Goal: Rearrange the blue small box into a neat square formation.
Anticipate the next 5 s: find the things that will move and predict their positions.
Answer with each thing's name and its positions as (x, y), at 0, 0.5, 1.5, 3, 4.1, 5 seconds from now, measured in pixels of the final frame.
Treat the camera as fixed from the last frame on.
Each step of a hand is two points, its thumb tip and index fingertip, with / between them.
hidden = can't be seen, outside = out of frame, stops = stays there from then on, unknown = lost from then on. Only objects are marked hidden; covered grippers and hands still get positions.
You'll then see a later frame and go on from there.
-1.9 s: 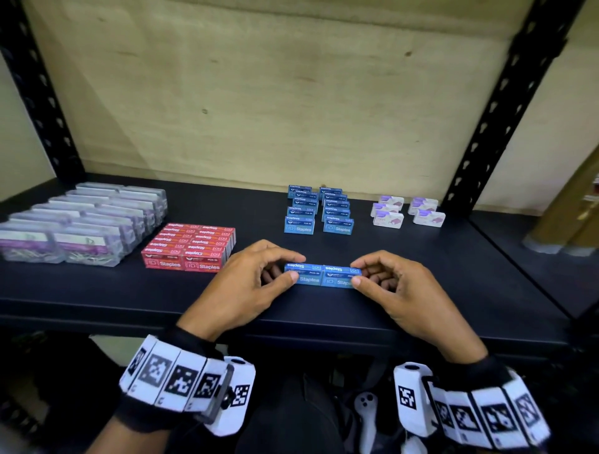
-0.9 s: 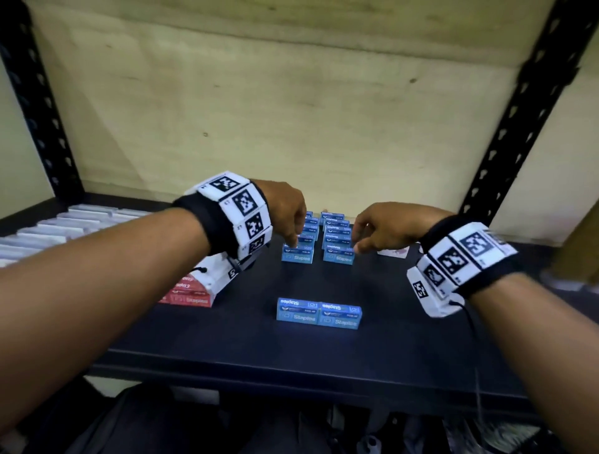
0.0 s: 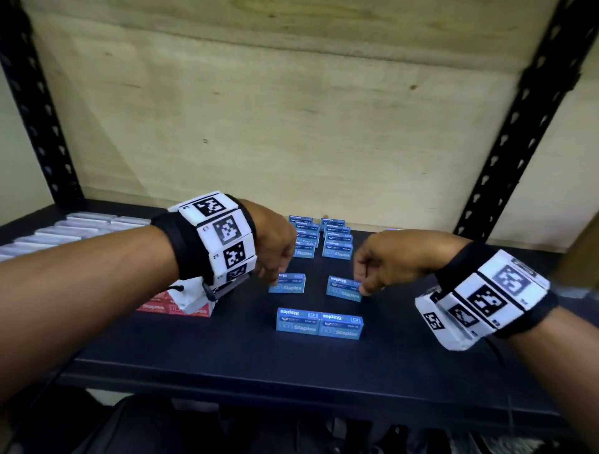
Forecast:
small blue staples box: (287, 283) (282, 309) (306, 308) (300, 308) stops
small blue staples box: (344, 288) (352, 313) (341, 310) stops
small blue staples box: (303, 250) (303, 250) (303, 250) (301, 249) (283, 294) (289, 299)
small blue staples box: (338, 250) (338, 250) (338, 250) (338, 251) (354, 303) (353, 307)
left hand: (280, 282)/(279, 272) (271, 310)/(275, 298) (300, 336)/(307, 309) (293, 238)/(292, 233) (277, 297)/(271, 287) (286, 340)/(303, 302)
right hand: (359, 293)/(363, 287) (367, 321)/(366, 314) (338, 344)/(334, 314) (353, 249)/(349, 242) (363, 305)/(366, 300) (351, 347)/(352, 312)

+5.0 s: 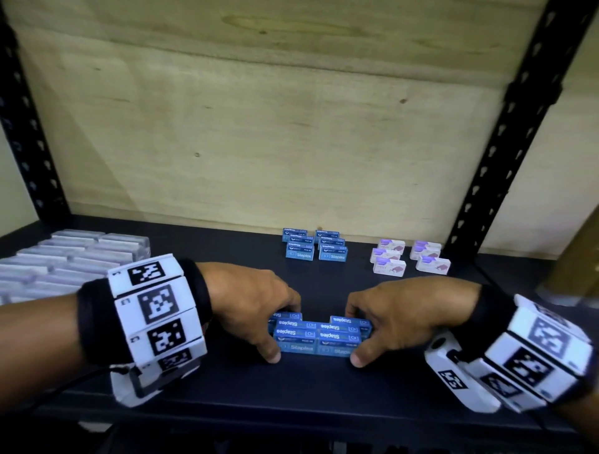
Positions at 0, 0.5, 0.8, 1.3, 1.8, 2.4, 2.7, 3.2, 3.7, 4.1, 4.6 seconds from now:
small blue staples box: (285, 317) (302, 319) (303, 319) (304, 317) (297, 316) stops
small blue staples box: (351, 323) (338, 320) stops
small blue staples box: (299, 252) (299, 252) (299, 252) (299, 252) (299, 252) (303, 252) (299, 258) (282, 301) (282, 311) (278, 312) (294, 310)
small blue staples box: (333, 254) (333, 254) (333, 254) (333, 254) (333, 254) (332, 254) (331, 261) (339, 304) (351, 316) (352, 315) (341, 313)
left hand: (283, 361)/(299, 319) (303, 357)/(312, 320) (303, 357)/(311, 321) (314, 355)/(315, 310) (311, 262)/(306, 244) (300, 250)/(294, 240) (298, 252)/(292, 249) (278, 297)/(274, 293) (275, 312)/(273, 309) (263, 360)/(290, 309) (290, 358)/(303, 311)
right hand: (350, 366)/(350, 329) (335, 363)/(341, 326) (333, 361)/(338, 323) (339, 363)/(341, 325) (339, 255)/(339, 247) (343, 251)/(344, 246) (341, 257)/(341, 253) (348, 300)/(347, 296) (359, 317)/(355, 312) (365, 359)/(351, 314) (342, 360)/(343, 323)

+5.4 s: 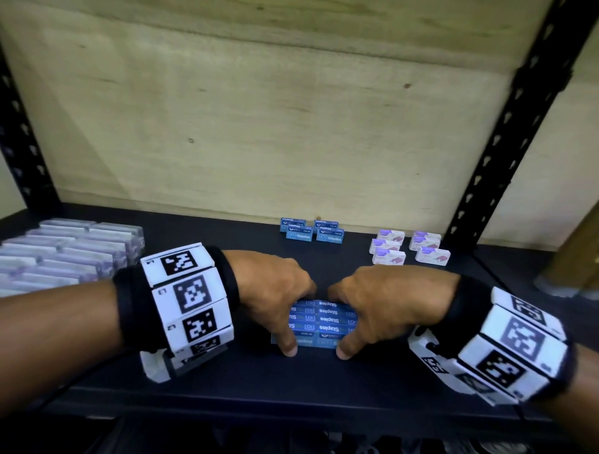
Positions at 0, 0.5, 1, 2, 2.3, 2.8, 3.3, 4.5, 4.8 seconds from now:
small blue staples box: (299, 234) (299, 234) (299, 234) (300, 233) (298, 241) (287, 288) (280, 297) (295, 295) (296, 295)
small blue staples box: (329, 235) (329, 235) (329, 235) (328, 234) (330, 246) (341, 291) (348, 303) (335, 298) (335, 298)
left hand: (301, 353)/(306, 309) (303, 356)/(310, 303) (301, 255)/(297, 233) (296, 228)/(301, 220) (294, 235)/(296, 228) (283, 287)/(282, 278) (255, 295)/(279, 293) (281, 298)/(301, 292) (284, 299)/(306, 293)
right hand: (334, 355)/(340, 316) (337, 355)/(336, 311) (341, 252)/(344, 245) (337, 237)/(339, 232) (342, 248)/(346, 244) (351, 293)/(349, 286) (371, 312)/(352, 303) (350, 309)/(326, 303) (349, 310)/(324, 302)

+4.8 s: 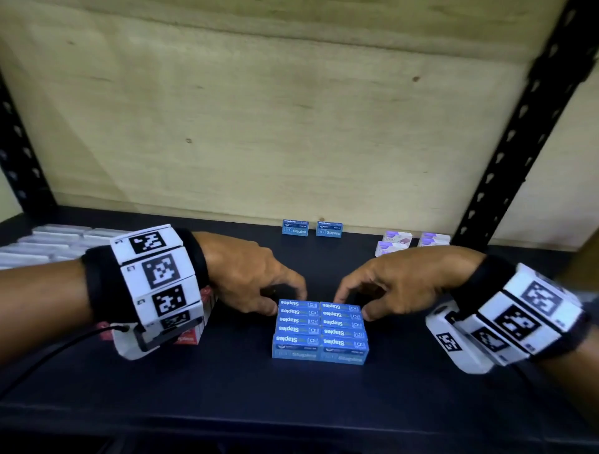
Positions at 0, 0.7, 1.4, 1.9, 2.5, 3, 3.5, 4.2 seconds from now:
small blue staples box: (295, 227) (295, 227) (297, 222) (294, 236) (286, 293) (285, 300) (300, 296) (301, 298)
small blue staples box: (328, 229) (328, 229) (329, 229) (329, 241) (346, 295) (352, 304) (340, 299) (341, 299)
left hand: (286, 308)/(309, 302) (275, 279)/(306, 265) (291, 224)/(292, 217) (288, 241)/(283, 235) (274, 299)/(274, 287) (266, 303)/(284, 299) (284, 304)/(300, 299) (298, 344)/(304, 281)
right hand: (355, 319)/(328, 311) (362, 294)/(339, 281) (340, 229)/(341, 224) (338, 244)/(344, 242) (357, 297)/(358, 289) (373, 315)/(356, 304) (359, 311)/(342, 304) (367, 353)/(354, 286)

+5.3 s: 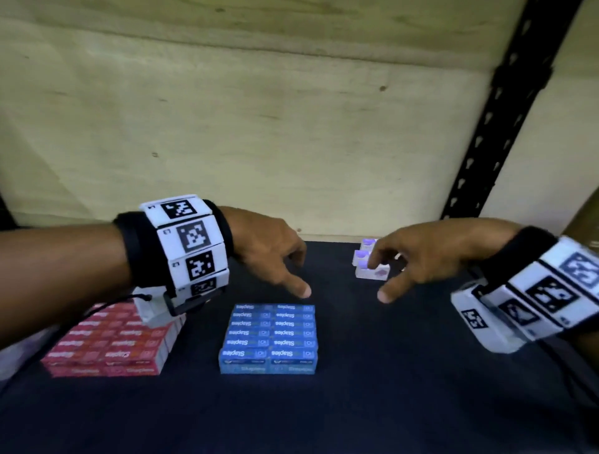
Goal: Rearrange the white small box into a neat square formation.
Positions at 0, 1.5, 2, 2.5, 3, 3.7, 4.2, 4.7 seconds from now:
small white and purple box: (373, 271) (403, 347) (407, 359) (410, 359) stops
small white and purple box: hidden (457, 343) (456, 366) stops
left hand: (316, 294)/(299, 267) (407, 347)/(383, 331) (413, 362)/(394, 345) (413, 364)/(393, 344) (417, 362)/(400, 346) (418, 364)/(397, 342) (429, 380)/(395, 350) (414, 348)/(396, 319)
right hand: (376, 303)/(367, 270) (470, 348)/(468, 344) (461, 373)/(461, 359) (457, 369)/(456, 355) (443, 370)/(444, 357) (452, 372)/(447, 353) (455, 388)/(444, 354) (469, 345)/(446, 309)

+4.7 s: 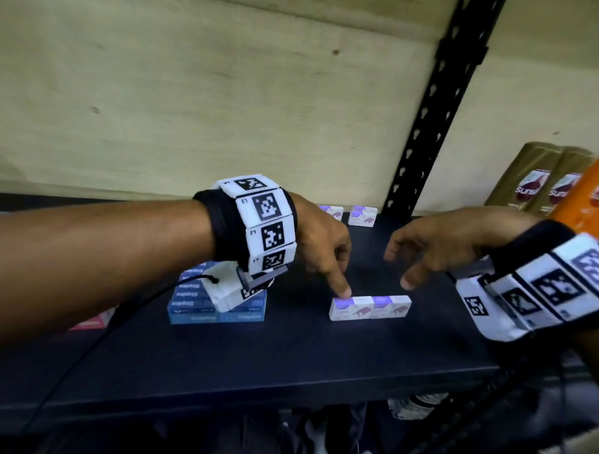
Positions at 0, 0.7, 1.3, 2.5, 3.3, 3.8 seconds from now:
small white and purple box: (324, 224) (326, 223) (325, 237) (337, 298) (358, 294) (358, 291)
small white and purple box: (361, 219) (361, 218) (363, 228) (398, 297) (384, 295) (383, 291)
left hand: (352, 294)/(340, 273) (318, 223)/(309, 213) (320, 235)/(311, 228) (322, 324)/(333, 287) (363, 314)/(358, 292) (362, 314)/(354, 292)
right hand: (400, 290)/(384, 262) (370, 212)/(364, 205) (367, 223)/(366, 216) (417, 302)/(400, 289) (389, 321)/(367, 295) (385, 316)/(367, 293)

